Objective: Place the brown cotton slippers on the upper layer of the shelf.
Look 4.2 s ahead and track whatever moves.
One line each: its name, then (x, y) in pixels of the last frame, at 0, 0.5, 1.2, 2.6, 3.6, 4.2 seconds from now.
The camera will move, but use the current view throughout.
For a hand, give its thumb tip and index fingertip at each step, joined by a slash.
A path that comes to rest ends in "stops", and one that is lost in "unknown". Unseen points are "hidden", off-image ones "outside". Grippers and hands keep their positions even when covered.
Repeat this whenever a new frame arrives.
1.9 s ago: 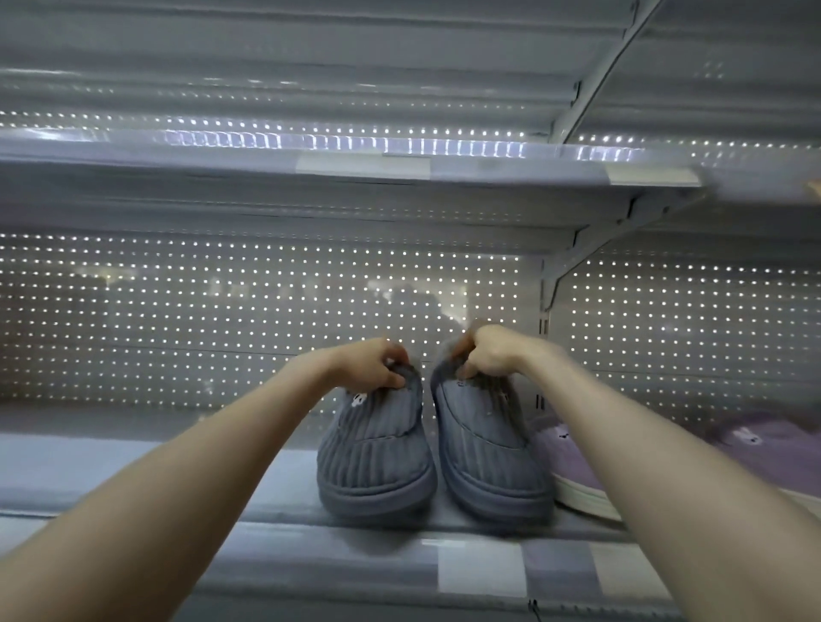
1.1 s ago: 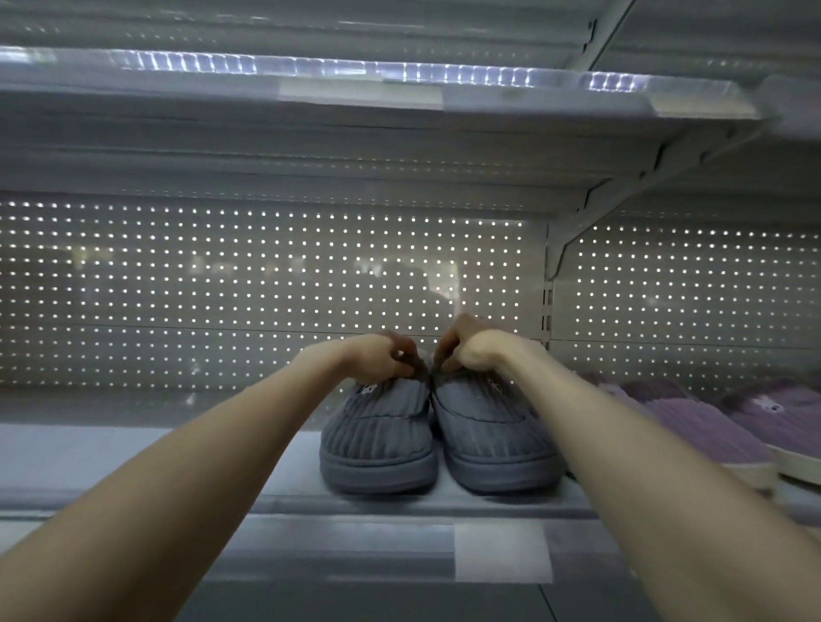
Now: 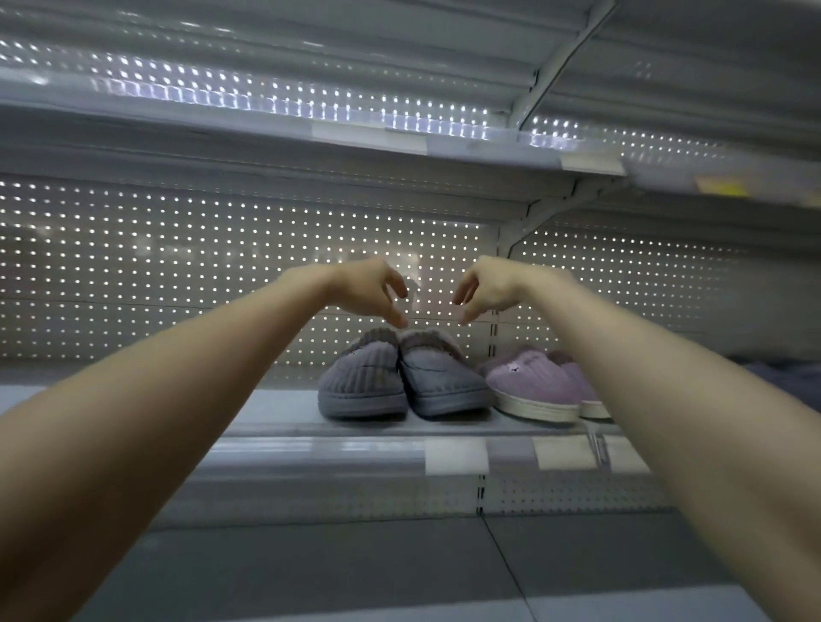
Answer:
left hand: (407, 323)/(406, 294) (536, 500)/(504, 432) outside outside outside outside
right hand: (457, 324)/(452, 306) (576, 483)/(552, 449) outside outside outside outside

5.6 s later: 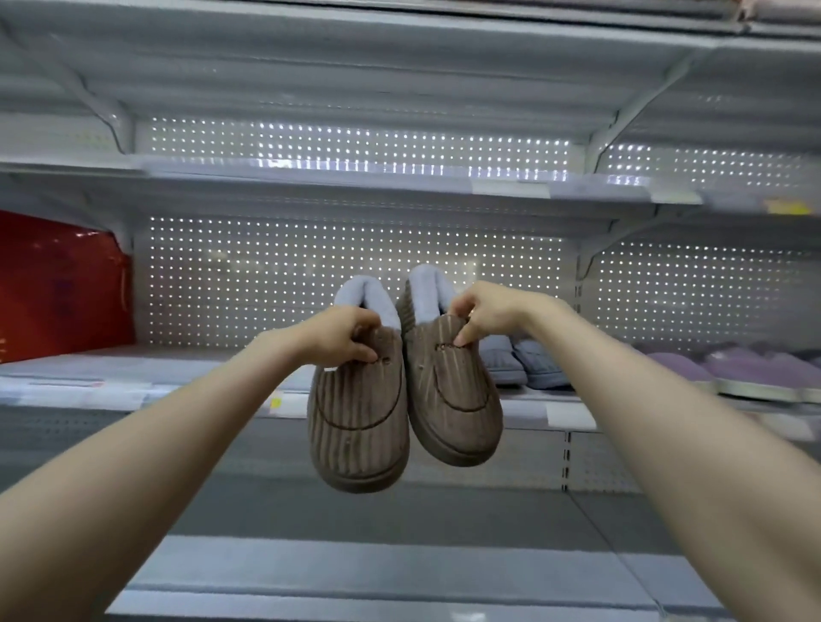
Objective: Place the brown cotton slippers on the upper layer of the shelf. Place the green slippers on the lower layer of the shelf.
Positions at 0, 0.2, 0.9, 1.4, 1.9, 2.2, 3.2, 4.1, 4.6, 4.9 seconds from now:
brown ribbed cotton slipper: (359, 387) (357, 363) (353, 350) (358, 357) (359, 349) (359, 349) (359, 349) hidden hidden hidden
brown ribbed cotton slipper: (448, 372) (436, 350) (414, 341) (416, 356) (415, 353) (415, 353) (415, 353) hidden hidden hidden
left hand: (377, 355)/(374, 340) (372, 332)/(371, 319) (367, 314)/(373, 303) (373, 327)/(376, 319) (378, 312)/(380, 302) (408, 312)/(411, 296) outside outside outside outside
right hand: (454, 343)/(453, 327) (439, 323)/(441, 309) (418, 312)/(417, 306) (415, 327)/(412, 325) (417, 316)/(418, 311) (445, 311)/(446, 302) outside outside outside outside

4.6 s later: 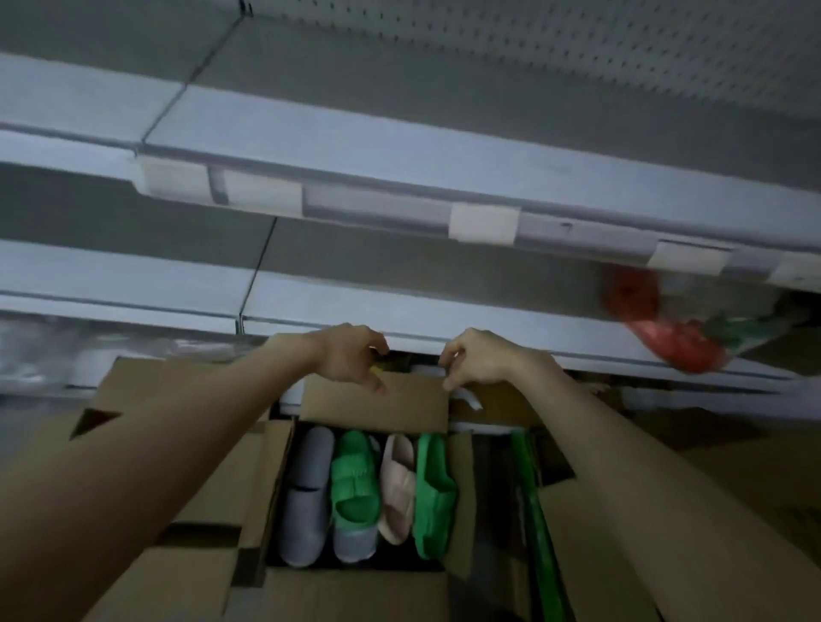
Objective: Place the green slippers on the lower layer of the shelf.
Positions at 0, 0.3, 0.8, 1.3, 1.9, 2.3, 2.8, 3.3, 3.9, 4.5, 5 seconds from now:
green slide slipper: (355, 480) (355, 480) (355, 480) (373, 447) (415, 547) hidden hidden outside outside outside outside
green slide slipper: (434, 495) (434, 495) (434, 495) (430, 489) (464, 446) (662, 397) outside outside outside outside outside
left hand: (389, 390)/(387, 348) (372, 462)/(369, 431) (366, 489)/(360, 449) (368, 496)/(361, 456) (394, 480)/(394, 439) (544, 429)/(557, 351) outside outside outside outside outside
right hand: (441, 387)/(438, 364) (419, 449)/(420, 429) (423, 507)/(429, 471) (425, 508)/(424, 471) (457, 477)/(454, 424) (674, 446)/(650, 335) outside outside outside outside outside

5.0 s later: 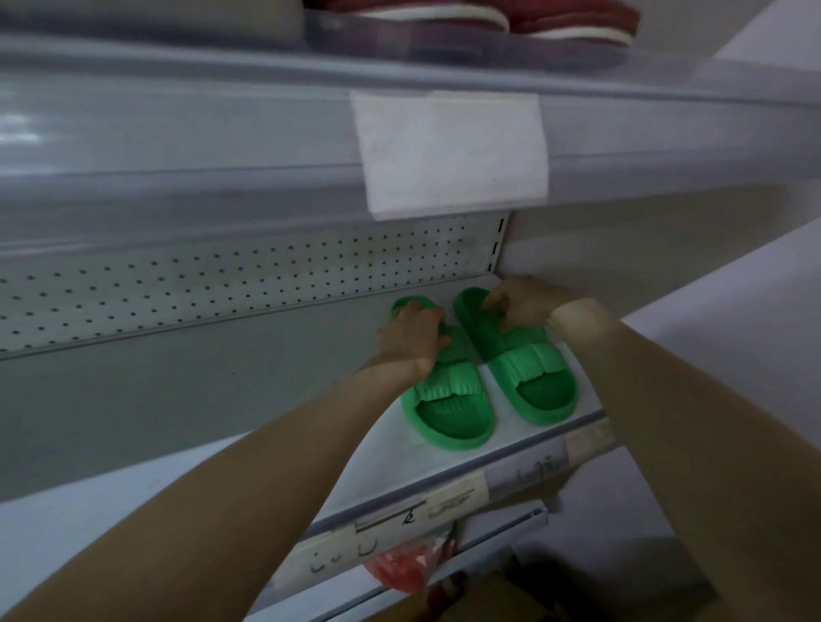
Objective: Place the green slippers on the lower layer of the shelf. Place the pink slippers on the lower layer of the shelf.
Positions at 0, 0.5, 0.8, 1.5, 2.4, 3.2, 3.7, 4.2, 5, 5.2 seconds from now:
green slide slipper: (443, 373) (420, 387) stops
pink slide slipper: outside outside outside outside outside outside outside outside outside (160, 595)
left hand: (449, 331)/(440, 322) (405, 341)/(392, 272) (199, 448)/(211, 318) outside outside outside outside outside unknown
right hand: (500, 325)/(480, 304) (456, 324)/(451, 275) (302, 403)/(322, 327) outside outside outside outside outside outside outside

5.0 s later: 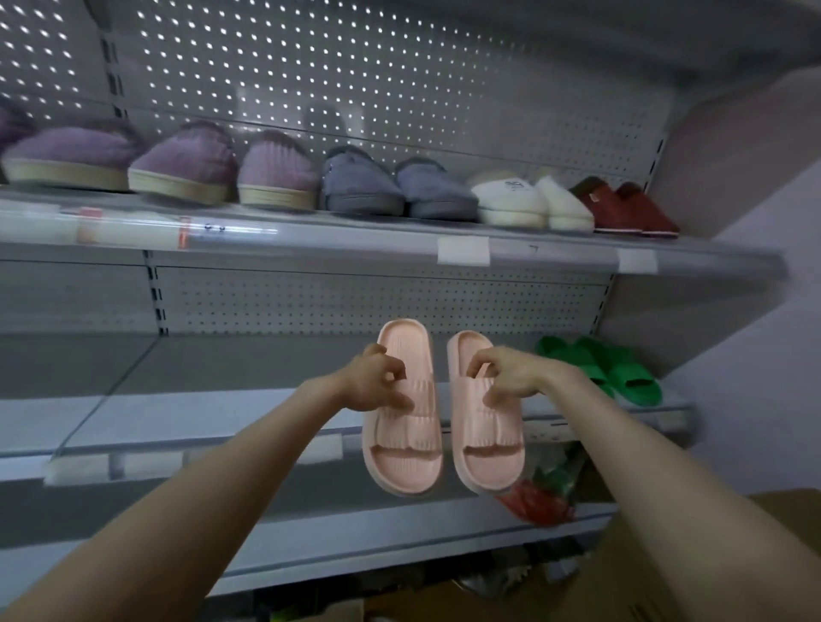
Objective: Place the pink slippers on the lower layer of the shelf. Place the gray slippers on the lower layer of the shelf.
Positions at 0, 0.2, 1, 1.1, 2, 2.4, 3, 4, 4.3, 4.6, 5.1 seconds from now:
pink slide slipper: (403, 407) (442, 394) (486, 367) (486, 372) (495, 364) (485, 363) stops
pink slide slipper: (484, 412) (508, 397) (518, 381) (521, 377) (529, 381) (537, 370) stops
left hand: (412, 399)/(401, 386) (448, 381)/(438, 372) (493, 348)/(484, 347) (495, 352)/(484, 351) (501, 345)/(491, 328) (471, 333)/(459, 305) (319, 433)/(322, 378) outside outside outside outside
right hand: (485, 398)/(466, 373) (515, 381)/(495, 361) (525, 361)/(520, 353) (527, 350)/(513, 339) (525, 338)/(514, 330) (496, 336)/(489, 317) (392, 419)/(389, 386) outside outside outside outside

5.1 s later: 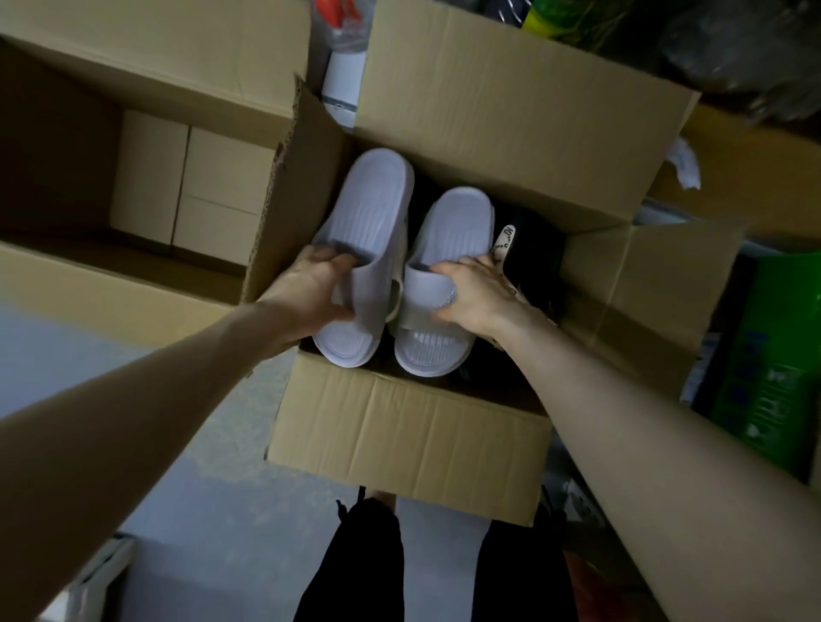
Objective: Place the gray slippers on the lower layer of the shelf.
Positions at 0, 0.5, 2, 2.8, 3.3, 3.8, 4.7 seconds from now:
gray slide slipper: (444, 282) (466, 336) hidden hidden hidden hidden hidden
left hand: (356, 310)/(363, 248) (361, 306)/(361, 267) unknown
right hand: (430, 309)/(429, 259) (437, 327)/(453, 324) unknown

